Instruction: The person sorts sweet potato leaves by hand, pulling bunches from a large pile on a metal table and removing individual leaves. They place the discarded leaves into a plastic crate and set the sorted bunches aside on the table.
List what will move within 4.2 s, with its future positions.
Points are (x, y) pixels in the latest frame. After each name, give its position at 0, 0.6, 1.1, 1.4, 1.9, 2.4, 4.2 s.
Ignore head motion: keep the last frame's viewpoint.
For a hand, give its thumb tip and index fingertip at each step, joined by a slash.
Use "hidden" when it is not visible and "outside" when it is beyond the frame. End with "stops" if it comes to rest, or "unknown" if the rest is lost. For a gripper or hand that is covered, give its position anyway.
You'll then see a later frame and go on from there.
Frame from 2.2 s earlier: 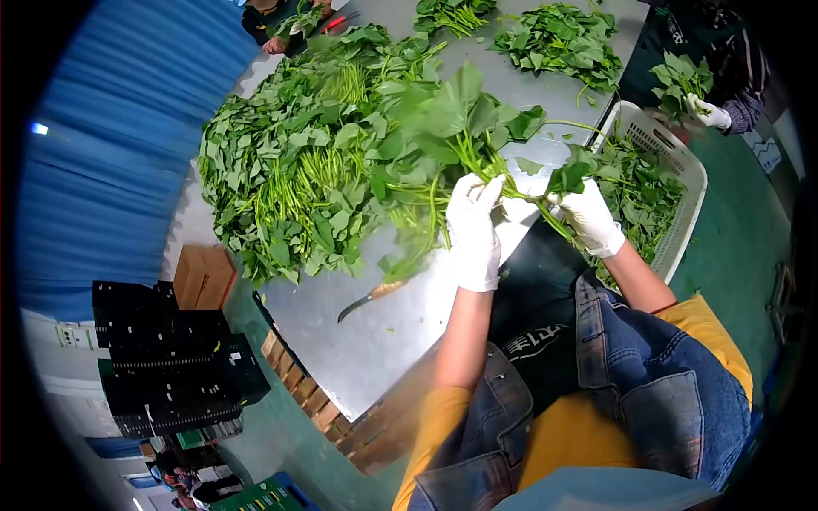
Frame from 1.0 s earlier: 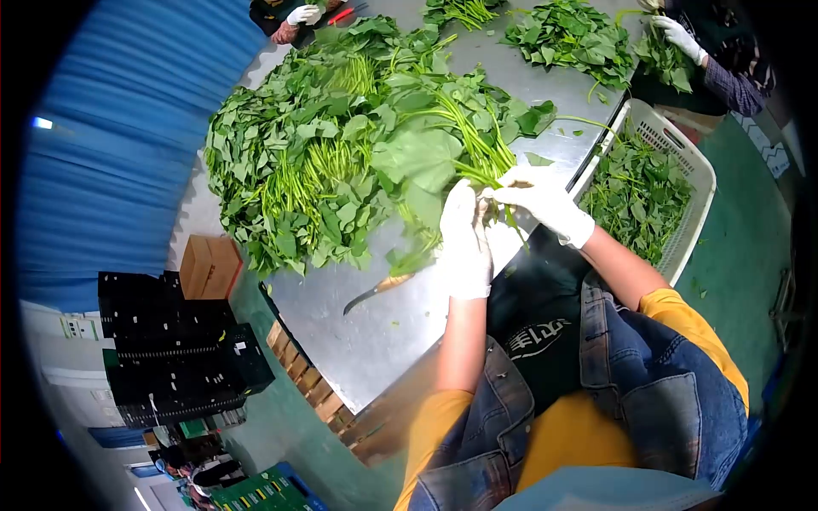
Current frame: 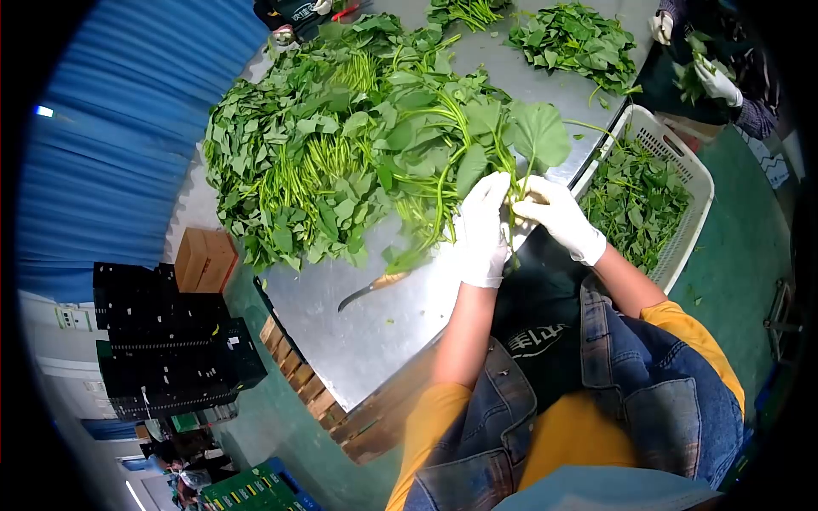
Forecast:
bunch of sweet potato leaves: (514, 156) (321, 274) (315, 334) (349, 256) (385, 209) (417, 205) (385, 174)
left hand: (519, 186)/(514, 183) (334, 238)/(334, 224) (321, 286)/(328, 269) (390, 208)/(394, 193) (455, 190)/(450, 179) (474, 193)/(465, 182) (455, 163)/(448, 149)
right hand: (517, 204)/(514, 201) (535, 149)/(520, 132) (447, 155)/(444, 146) (472, 176)/(471, 180) (470, 209)/(465, 191) (521, 173)/(517, 173) (485, 178)/(481, 190)

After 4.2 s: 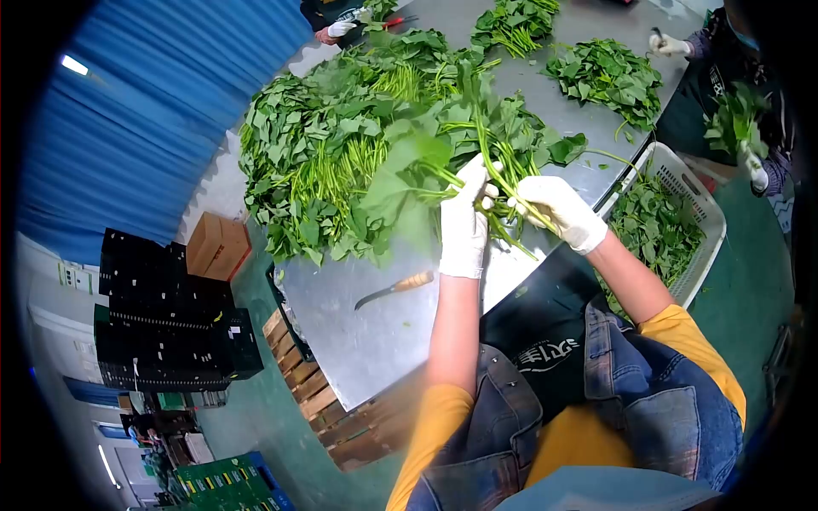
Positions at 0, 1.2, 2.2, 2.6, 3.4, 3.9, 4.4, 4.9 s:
bunch of sweet potato leaves: (428, 176) (398, 204) (383, 230) (393, 232) (402, 206) (393, 195) (398, 205) (363, 221)
left hand: (492, 176)/(487, 162) (441, 181)/(443, 169) (385, 211)/(390, 200) (412, 213)/(419, 203) (460, 193)/(451, 185) (442, 196)/(434, 191) (449, 209)/(440, 204) (399, 211)/(398, 207)
right hand: (521, 189)/(516, 201) (513, 183)/(517, 174) (670, 154)/(634, 130) (514, 188)/(522, 187) (501, 201)/(509, 192) (502, 201)/(499, 169) (464, 218)/(461, 220) (641, 164)/(621, 140)

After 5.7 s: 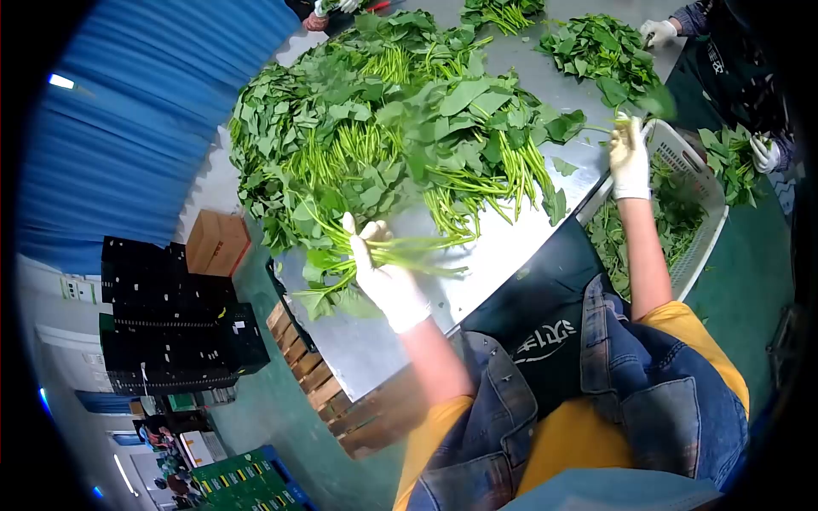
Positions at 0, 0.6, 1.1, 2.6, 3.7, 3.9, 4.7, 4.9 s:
bunch of sweet potato leaves: (351, 258) (338, 272) (382, 221) (384, 223) (334, 346) (350, 330) (322, 112) (360, 127)
left hand: (352, 238)/(346, 219) (360, 250)/(362, 235) (427, 201)/(415, 192) (410, 209)/(403, 200) (376, 345)/(366, 338) (391, 335)/(379, 327) (348, 89)/(356, 98) (388, 113)/(397, 120)
right hand: (633, 118)/(617, 114) (494, 178)/(494, 176) (498, 179)/(487, 181) (617, 227)/(614, 202) (547, 182)/(549, 159) stops

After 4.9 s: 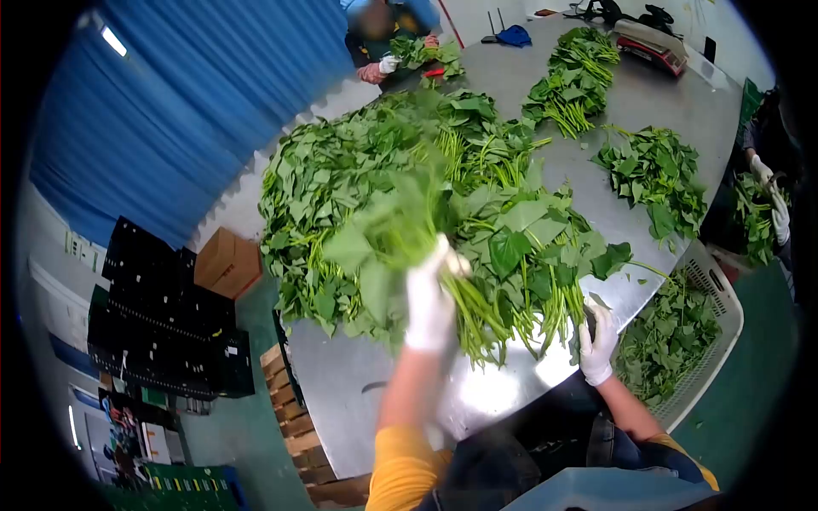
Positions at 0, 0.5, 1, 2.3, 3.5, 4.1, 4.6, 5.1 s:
bunch of sweet potato leaves: (409, 249) (436, 306) (373, 191) (391, 406) (417, 376) (446, 355) (452, 346) (450, 336)
left hand: (443, 240)/(450, 250) (475, 311)/(480, 316) (392, 184)/(399, 198) (433, 408)/(432, 395) (464, 384)/(460, 370) (508, 349)/(502, 339) (513, 344)/(499, 335) (519, 336)/(505, 328)
right hand: (584, 326)/(592, 304) (583, 327)/(590, 307) (583, 325)/(589, 305) (583, 319)/(586, 297) (528, 328)/(542, 323) (537, 349)/(542, 340) (528, 380)/(520, 361) (531, 356)/(524, 339)

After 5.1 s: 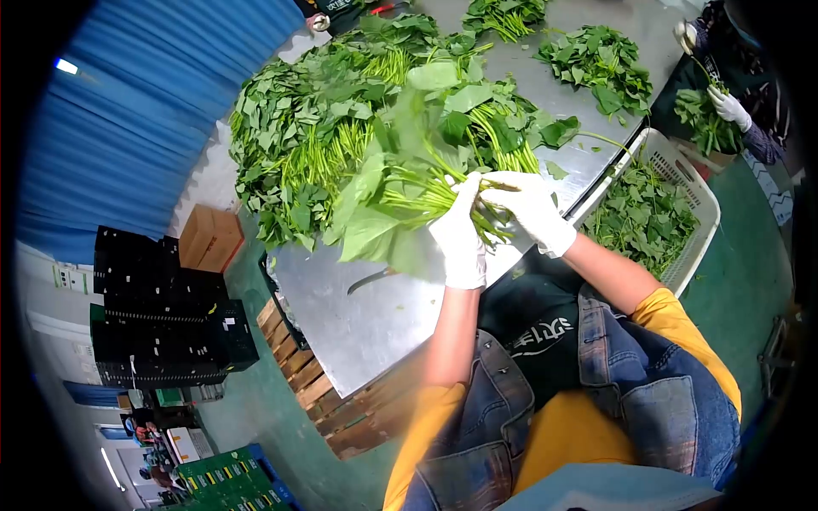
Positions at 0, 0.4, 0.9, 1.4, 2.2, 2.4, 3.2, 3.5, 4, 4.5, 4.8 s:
bunch of sweet potato leaves: (412, 192) (417, 190) (405, 210) (434, 184) (403, 208) (398, 214) (393, 196) (395, 203) (399, 209) (344, 244) (350, 237)
left hand: (476, 186)/(462, 181) (473, 189)/(462, 184) (441, 188)/(431, 186) (479, 197)/(473, 185) (435, 208)/(423, 192) (415, 213)/(415, 201) (441, 197)/(430, 191) (446, 201)/(440, 196) (444, 236)/(442, 201) (378, 222)/(369, 211) (371, 223)/(372, 215)
right hand: (488, 194)/(480, 184) (488, 199)/(483, 188) (575, 156)/(559, 153) (517, 174)/(501, 168) (499, 157)/(506, 157) (492, 145)/(498, 142) (468, 207)/(467, 187) (468, 208)/(464, 204) (581, 161)/(566, 162) (536, 161)/(539, 153) (538, 139)/(543, 135)

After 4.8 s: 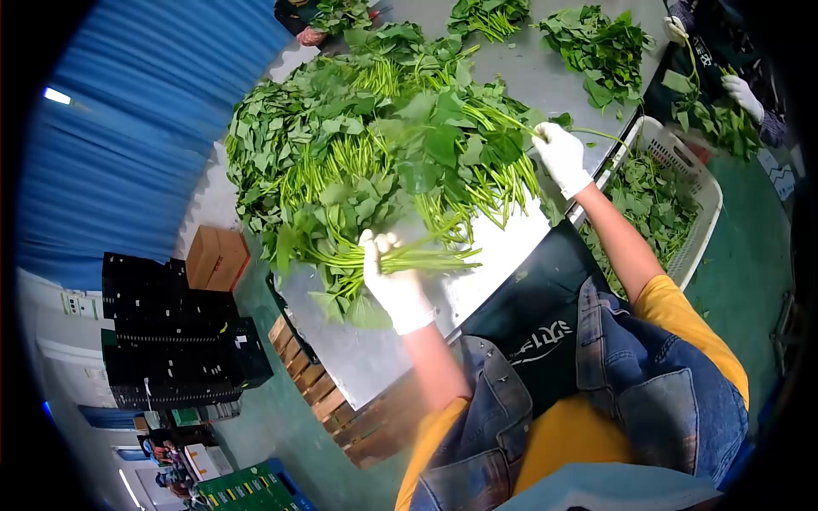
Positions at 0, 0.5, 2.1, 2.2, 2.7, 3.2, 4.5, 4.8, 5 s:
bunch of sweet potato leaves: (348, 255) (373, 246) (420, 203) (406, 211) (413, 196) (425, 187) (445, 182) (440, 195) (419, 201)
left hand: (367, 241)/(367, 232) (403, 221)/(401, 210) (467, 206)/(470, 196) (456, 218)/(456, 195) (463, 213)/(461, 201) (471, 229)/(458, 210) (499, 216)/(505, 206) (499, 204)/(495, 197) (478, 200)/(476, 193)
right hand: (530, 140)/(535, 136) (496, 186)/(485, 188) (531, 181)/(519, 179) (600, 151)/(582, 147) (507, 232)/(498, 241) (513, 225)/(492, 225) (532, 222)/(524, 220) (566, 188)/(557, 183) (657, 145)/(634, 135)

